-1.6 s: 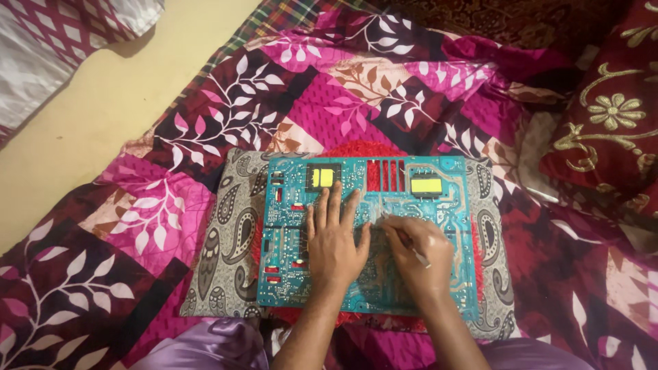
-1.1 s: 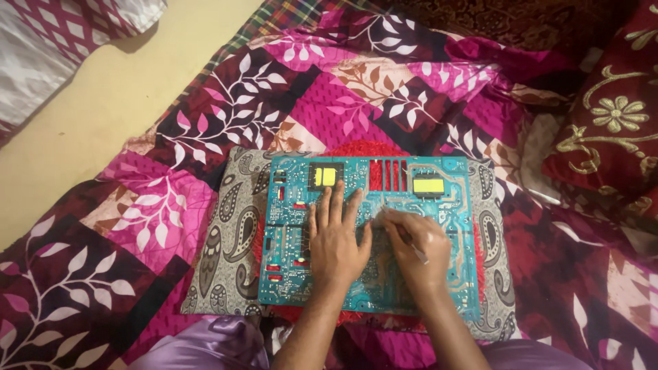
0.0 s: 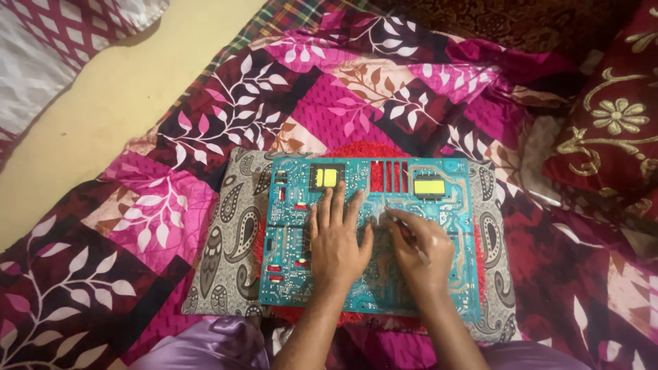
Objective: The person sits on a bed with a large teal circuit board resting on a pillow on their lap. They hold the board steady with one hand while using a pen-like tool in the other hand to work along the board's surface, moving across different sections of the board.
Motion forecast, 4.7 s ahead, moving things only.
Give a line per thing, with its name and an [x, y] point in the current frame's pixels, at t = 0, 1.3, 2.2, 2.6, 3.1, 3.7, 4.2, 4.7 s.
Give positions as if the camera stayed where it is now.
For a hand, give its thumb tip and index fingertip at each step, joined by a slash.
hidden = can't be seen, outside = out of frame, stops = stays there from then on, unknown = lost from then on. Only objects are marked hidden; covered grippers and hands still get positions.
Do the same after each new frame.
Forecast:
thin pen-like tool: [409, 238] [412, 242] [413, 239] [413, 235] [417, 244] [422, 242] stops
right hand: [392, 225]/[395, 210] [394, 228]/[397, 218] [396, 226]/[399, 217] [394, 223]/[397, 214] [397, 228]/[399, 222] [401, 229]/[402, 222] [401, 230]/[403, 224] [401, 233]/[403, 227]

